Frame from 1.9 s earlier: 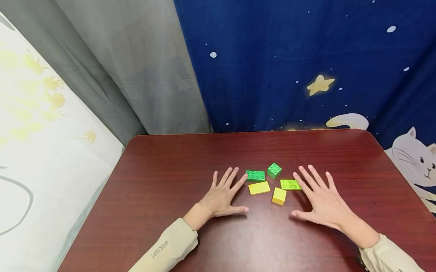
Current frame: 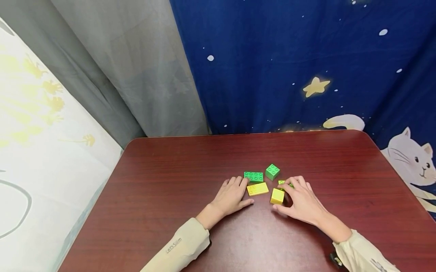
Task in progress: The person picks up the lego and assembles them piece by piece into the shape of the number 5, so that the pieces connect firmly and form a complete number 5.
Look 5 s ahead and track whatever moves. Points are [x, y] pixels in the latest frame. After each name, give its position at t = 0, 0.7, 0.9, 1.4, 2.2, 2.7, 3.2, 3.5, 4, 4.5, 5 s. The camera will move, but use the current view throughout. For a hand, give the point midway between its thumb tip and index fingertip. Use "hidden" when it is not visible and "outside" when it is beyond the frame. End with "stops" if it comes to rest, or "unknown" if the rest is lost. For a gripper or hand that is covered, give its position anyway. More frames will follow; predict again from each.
yellow square lego brick: [277, 196] [277, 196] [277, 196] [276, 197] [270, 193] [267, 192] [265, 193] stops
right hand: [272, 200] [275, 199] [275, 199] [274, 200] [266, 197] [264, 195] [261, 195] stops

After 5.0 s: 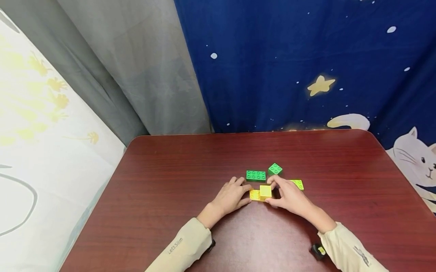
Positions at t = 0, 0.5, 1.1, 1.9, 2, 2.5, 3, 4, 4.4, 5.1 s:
right hand: [263, 194] [264, 196] [264, 196] [264, 197] [264, 197] [263, 198] [263, 198] [267, 195] [263, 183] [258, 177]

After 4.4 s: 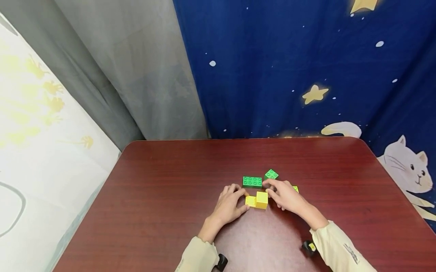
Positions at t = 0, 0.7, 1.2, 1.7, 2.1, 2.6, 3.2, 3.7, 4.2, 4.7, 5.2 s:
long green lego brick: [252, 182] [253, 182] [258, 182] [259, 186] [259, 189] [259, 192] stops
left hand: [245, 202] [246, 202] [242, 193] [248, 186] [248, 188] [248, 190] [248, 192] [248, 192] [248, 194] stops
right hand: [260, 189] [255, 182] [261, 183] [264, 189] [264, 191] [265, 196] stops

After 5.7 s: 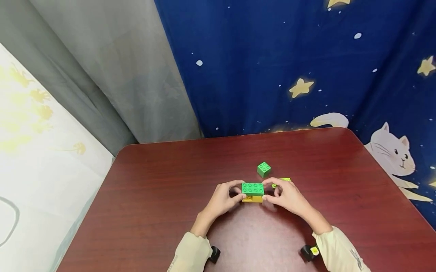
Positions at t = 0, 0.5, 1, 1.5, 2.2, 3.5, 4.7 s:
green square lego brick: [264, 169] [264, 169] [263, 169] [263, 169] [253, 172] [246, 182] [245, 186]
left hand: [243, 190] [242, 191] [242, 192] [242, 192] [237, 180] [239, 182] [240, 188]
right hand: [260, 192] [269, 175] [261, 172] [262, 170] [255, 172] [247, 183] [245, 185]

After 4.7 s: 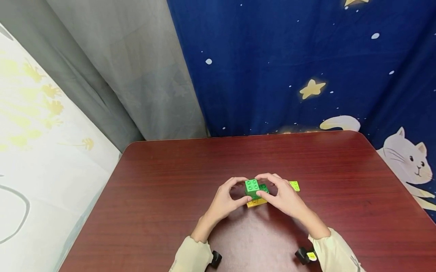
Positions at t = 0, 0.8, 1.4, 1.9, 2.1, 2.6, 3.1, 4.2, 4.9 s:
right hand: [252, 187] [252, 188] [252, 188] [252, 188] [252, 188] [251, 188] [252, 188] [252, 188] [276, 182]

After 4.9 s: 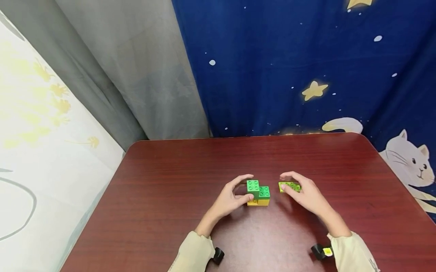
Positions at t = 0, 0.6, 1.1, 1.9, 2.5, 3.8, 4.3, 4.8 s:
flat lime green lego plate: [290, 187] [292, 187] [291, 187] [282, 178] [274, 178] [260, 183] stops
right hand: [277, 183] [292, 186] [292, 188] [283, 180] [276, 181] [262, 186] stops

